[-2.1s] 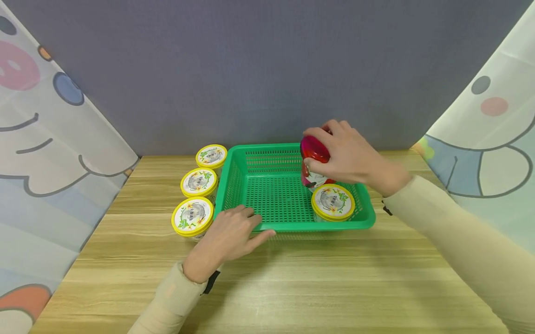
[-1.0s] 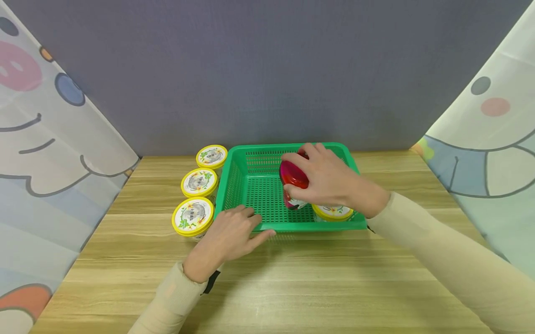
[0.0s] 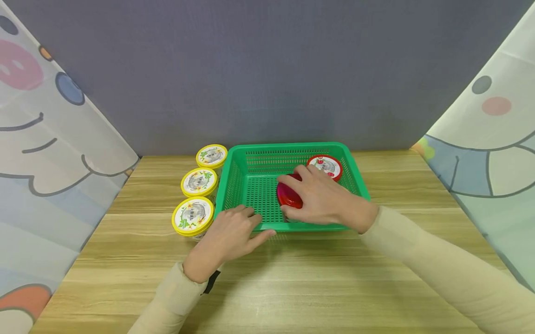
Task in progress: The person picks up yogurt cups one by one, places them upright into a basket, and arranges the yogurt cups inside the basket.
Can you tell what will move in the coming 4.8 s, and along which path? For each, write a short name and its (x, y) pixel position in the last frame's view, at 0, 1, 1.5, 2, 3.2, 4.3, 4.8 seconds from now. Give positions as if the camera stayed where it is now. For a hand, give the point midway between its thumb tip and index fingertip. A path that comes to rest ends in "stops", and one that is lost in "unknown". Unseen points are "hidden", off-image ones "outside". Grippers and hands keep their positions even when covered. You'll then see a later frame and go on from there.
left hand: (262, 237) (262, 236) (263, 235) (262, 235) (261, 236) (259, 237) (260, 224)
right hand: (281, 197) (275, 206) (274, 206) (279, 194) (322, 216) (339, 233) (338, 233)

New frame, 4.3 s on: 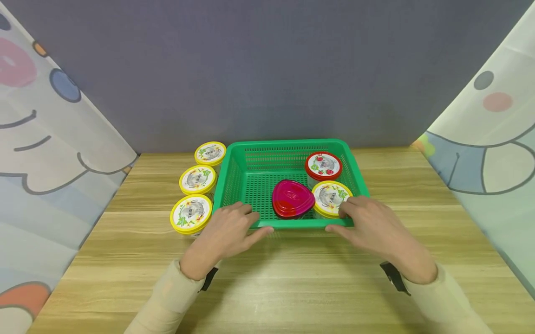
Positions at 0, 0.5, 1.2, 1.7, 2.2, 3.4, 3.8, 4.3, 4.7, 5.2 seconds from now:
white yogurt cup with yellow-rimmed lid: (192, 217) (192, 217) (192, 217) (192, 217) (192, 217) (194, 218) (194, 218) (195, 218) (192, 215) (187, 200)
left hand: (258, 235) (259, 222) (244, 199) (209, 190) (202, 200) (204, 211) (204, 211) (204, 211) (199, 207) (194, 190)

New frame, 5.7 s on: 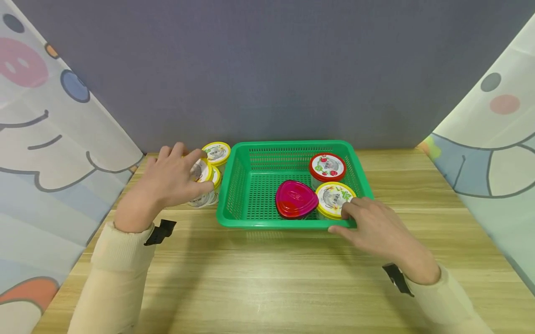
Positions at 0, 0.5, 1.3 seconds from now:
white yogurt cup with yellow-rimmed lid: (196, 182) (209, 162) (255, 143)
left hand: (202, 170) (216, 150) (266, 129)

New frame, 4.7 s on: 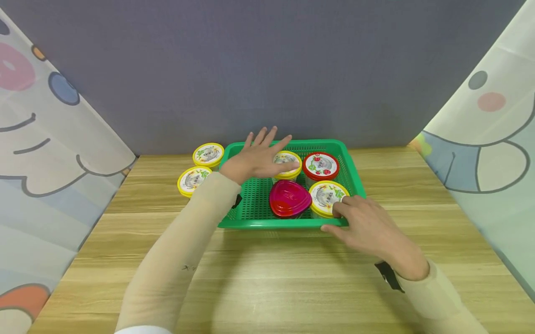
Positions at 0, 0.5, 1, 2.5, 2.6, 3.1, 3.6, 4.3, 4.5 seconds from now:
white yogurt cup with yellow-rimmed lid: (196, 186) (196, 186) (196, 186) (198, 187) (198, 187) (198, 185) (196, 176) (199, 155) (206, 148)
left hand: (294, 148) (257, 144) (224, 155) (209, 176) (209, 176) (208, 176) (205, 164) (206, 139) (211, 133)

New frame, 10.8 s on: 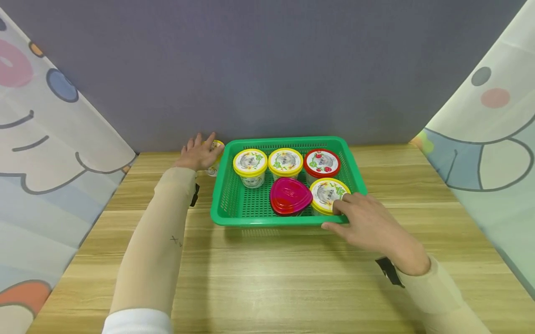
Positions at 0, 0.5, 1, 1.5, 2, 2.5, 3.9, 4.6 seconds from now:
white yogurt cup with yellow-rimmed lid: (211, 158) (210, 158) (207, 162) (203, 169) (199, 173) (198, 174) (199, 154) (225, 159)
left hand: (215, 137) (217, 142) (214, 148) (211, 157) (209, 163) (204, 165) (201, 145) (233, 154)

